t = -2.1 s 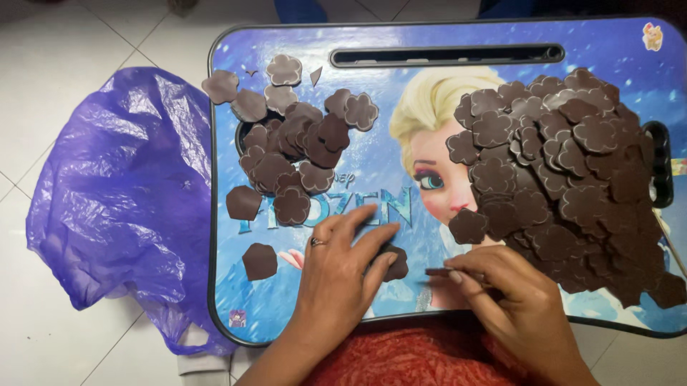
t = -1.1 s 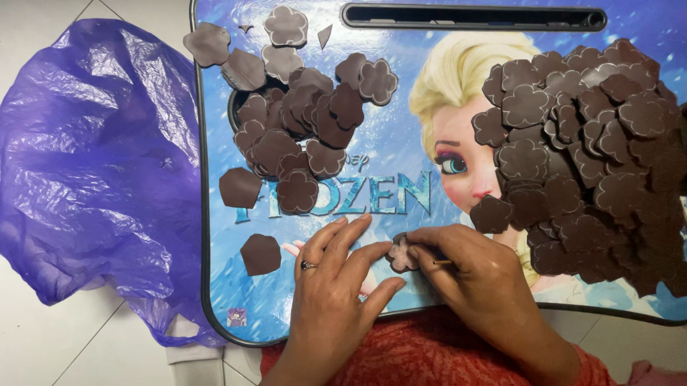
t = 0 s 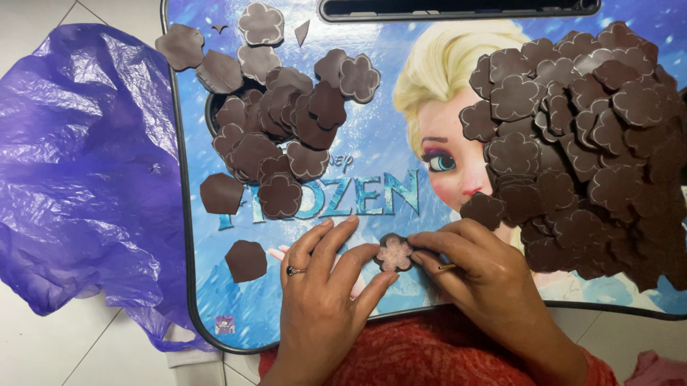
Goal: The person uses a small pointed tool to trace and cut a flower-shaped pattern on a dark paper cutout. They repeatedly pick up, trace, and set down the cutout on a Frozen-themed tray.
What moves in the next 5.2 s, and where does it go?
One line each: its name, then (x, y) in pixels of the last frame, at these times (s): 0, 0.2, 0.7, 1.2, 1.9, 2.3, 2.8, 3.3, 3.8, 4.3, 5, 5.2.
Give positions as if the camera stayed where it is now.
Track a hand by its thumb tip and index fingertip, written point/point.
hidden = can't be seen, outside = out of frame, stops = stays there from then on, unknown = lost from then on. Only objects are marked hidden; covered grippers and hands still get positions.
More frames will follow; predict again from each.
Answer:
thin pointed tracing tool: (447, 267) (445, 266) (442, 264) (447, 263) (450, 260) (451, 262) (503, 300) (416, 292) (408, 288) (405, 280) (414, 272) (403, 264)
pale pink flower template: (395, 254) (394, 254) (395, 254) (396, 254) (399, 252) (399, 250) (393, 253) (387, 255) (382, 253) (382, 251) (381, 252) (376, 249)
dark brown paper cutout: (394, 252) (394, 252) (395, 252) (396, 252) (399, 251) (398, 250) (393, 253) (387, 255) (382, 253) (382, 251) (381, 252) (376, 249)
left hand: (392, 277)/(372, 252) (394, 277)/(372, 252) (394, 278)/(373, 253) (392, 278)/(373, 255) (395, 276)/(375, 251) (415, 292)/(402, 258) (400, 287)/(390, 258) (376, 309)/(376, 289) (370, 309)/(372, 275) (373, 310)/(366, 299) (372, 306)/(366, 298) (367, 302)/(369, 276)
right hand: (421, 263)/(416, 236) (423, 259)/(416, 237) (419, 259)/(415, 235) (423, 258)/(416, 234) (424, 256)/(420, 233) (426, 257)/(422, 236) (507, 294)/(466, 268) (398, 286)/(394, 280) (389, 281)/(388, 276) (378, 271)/(377, 264) (392, 262)/(389, 260) (384, 257)/(383, 256)

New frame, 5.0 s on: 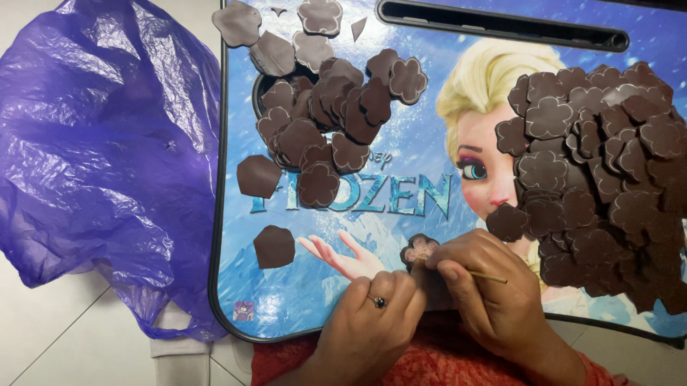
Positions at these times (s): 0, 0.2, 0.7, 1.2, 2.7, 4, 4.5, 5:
thin pointed tracing tool: (466, 271) (456, 262) (453, 259) (447, 262) (461, 256) (491, 258) (485, 272) (486, 285)
pale pink flower template: (420, 251) (417, 247) (416, 245) (416, 246) (420, 245) (431, 249) (437, 252) (437, 260)
dark brown paper cutout: (420, 251) (417, 247) (416, 245) (416, 246) (420, 244) (430, 250) (437, 253) (437, 260)
left hand: (407, 304)/(400, 295) (404, 299)/(408, 274) (406, 292)/(407, 268) (405, 301)/(404, 281) (409, 292)/(413, 262) (415, 291)/(432, 244) (423, 277)/(438, 252) (437, 272)/(436, 256)
right hand: (445, 260)/(439, 257) (437, 254)/(434, 253) (433, 252)/(433, 249) (428, 257)/(429, 252) (440, 250)/(439, 244) (471, 247)/(471, 248) (461, 262)/(466, 262) (464, 275)/(469, 274)

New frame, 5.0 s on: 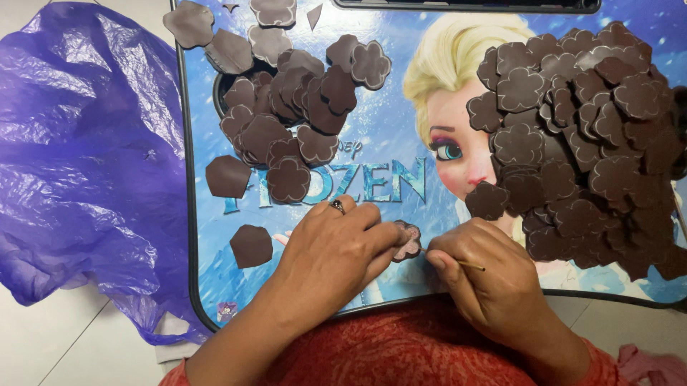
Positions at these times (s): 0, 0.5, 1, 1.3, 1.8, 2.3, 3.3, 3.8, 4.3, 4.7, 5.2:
thin pointed tracing tool: (454, 261) (447, 265) (451, 268) (442, 271) (430, 277) (425, 270) (443, 277) (451, 270) (457, 255) (507, 261) (427, 248)
dark brown paper cutout: (406, 240) (402, 244) (401, 244) (399, 245) (396, 244) (390, 242) (400, 245) (400, 244) (402, 243) (402, 243) (402, 252)
left hand: (407, 253)/(405, 237) (403, 253)/(401, 239) (402, 253)/(400, 239) (399, 252)/(400, 239) (399, 252)/(400, 239) (381, 252)/(396, 238) (398, 256)/(400, 239) (403, 258)/(403, 238) (406, 255)/(403, 238) (405, 255)/(404, 240) (296, 163)/(282, 152)
right hand: (432, 253)/(437, 252) (424, 258)/(428, 256) (427, 260)/(430, 260) (418, 264)/(422, 263) (404, 269)/(407, 264) (401, 261)/(403, 255) (418, 267)/(417, 266) (427, 259)/(428, 259) (435, 245)/(434, 247) (492, 242)/(473, 235) (404, 261)/(419, 229)

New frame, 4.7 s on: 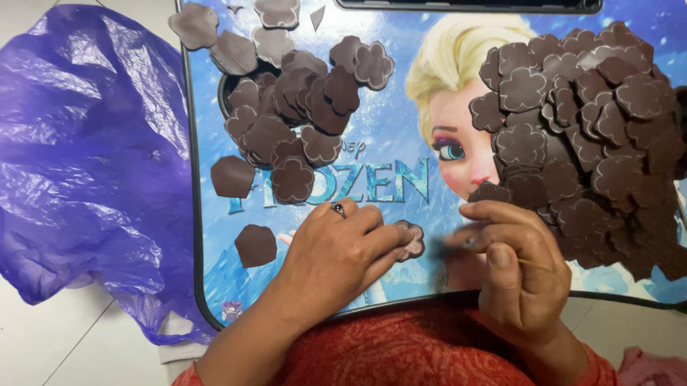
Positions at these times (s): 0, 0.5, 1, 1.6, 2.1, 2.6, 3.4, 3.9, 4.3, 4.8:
thin pointed tracing tool: (513, 258) (432, 246) (514, 217) (527, 222) (488, 225) (423, 204) (433, 206) (439, 197) (433, 192) (430, 194)
pale pink flower template: (409, 240) (409, 246) (482, 210) (495, 218) (444, 229) (401, 214) (409, 210) stops
dark brown paper cutout: (409, 240) (410, 254) (490, 232) (512, 238) (479, 208) stops
dark brown paper cutout: hidden hidden hidden (417, 219) (411, 215) (399, 212) (409, 207) stops
left hand: (410, 254)/(409, 238) (303, 161)/(290, 149) (331, 171)/(334, 138) (408, 218)/(410, 202) (410, 245)/(399, 199) (401, 234)/(391, 193) (407, 235)/(397, 196) (405, 236)/(394, 197) (403, 234)/(393, 195) (390, 214)/(385, 200)
right hand: (498, 239)/(479, 233) (409, 259)/(423, 228) (488, 226)/(504, 197) (513, 225)/(518, 201) (470, 230)/(471, 212) (419, 209)/(417, 193) (425, 224)/(427, 189) (435, 207)/(438, 195) (425, 202)/(431, 191) (421, 202)/(428, 193)

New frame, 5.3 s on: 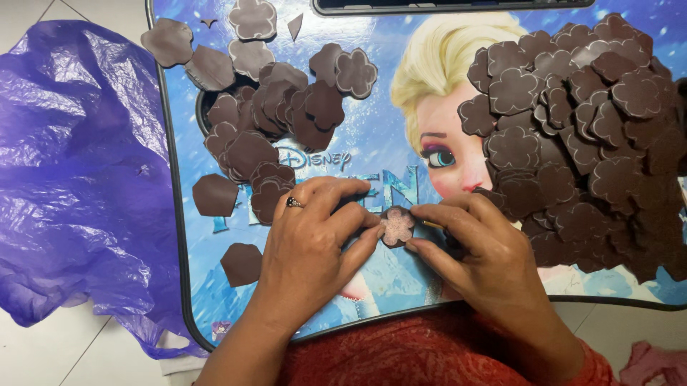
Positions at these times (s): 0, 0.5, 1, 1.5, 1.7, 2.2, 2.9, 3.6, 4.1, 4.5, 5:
thin pointed tracing tool: (432, 224) (430, 226) (432, 227) (501, 247) (529, 247) (418, 253) (405, 250) (401, 240) (404, 237) (413, 230) (420, 219)
pale pink flower template: (397, 226) (398, 227) (399, 225) (396, 224) (394, 224) (388, 224) (385, 221) stops
dark brown paper cutout: (397, 227) (398, 227) (399, 225) (396, 225) (394, 225) (387, 224) (384, 223) stops
left hand: (377, 232)/(367, 226) (380, 231)/(369, 225) (383, 232)/(369, 226) (386, 247)/(392, 226) (408, 266)/(391, 230) (371, 262)/(362, 270) (368, 267)/(357, 275) (367, 264)/(360, 269) (366, 263)/(361, 265) (367, 259)/(369, 240) (367, 258)/(368, 244)
right hand: (413, 246)/(416, 209) (414, 244)/(416, 209) (429, 240)/(421, 211) (469, 218)/(455, 205) (503, 226)/(471, 209) (396, 248)/(396, 242) (383, 246)/(383, 239) (376, 233)/(376, 227) (379, 233)/(377, 225) (388, 224)/(391, 222) (396, 210)/(400, 214)

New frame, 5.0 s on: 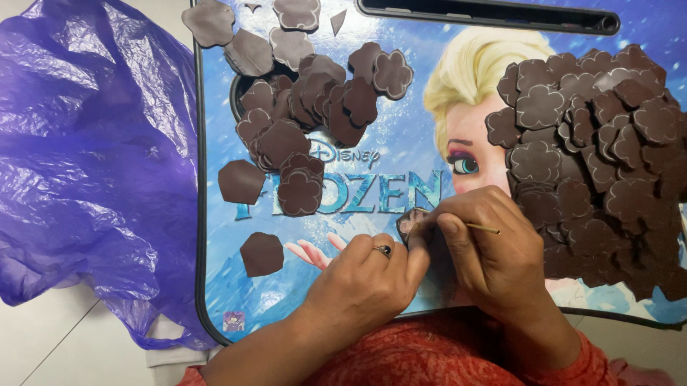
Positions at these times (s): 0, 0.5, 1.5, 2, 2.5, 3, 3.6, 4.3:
thin pointed tracing tool: (463, 223) (466, 222) (481, 229) (478, 243) (483, 235) (481, 241) (473, 252) (479, 258)
pale pink flower template: (413, 223) (416, 219) (422, 218) (427, 222) (427, 221) (428, 222) (432, 229) (432, 232)
dark brown paper cutout: (412, 224) (414, 220) (419, 221) (422, 223) (422, 223) (422, 224) (430, 230) (430, 233)
left hand: (397, 258)/(400, 245) (403, 260)/(407, 236) (399, 254)/(428, 217) (406, 257)/(430, 219) (410, 251)/(432, 218) (413, 252)/(432, 219) (420, 251)/(438, 223) (417, 248)/(436, 224)
right hand: (439, 212)/(441, 217) (443, 212)/(445, 216) (465, 220)/(466, 224) (457, 234)/(460, 237) (466, 228)/(466, 232) (463, 232)/(463, 236) (456, 246)/(458, 247) (463, 248)/(463, 253)

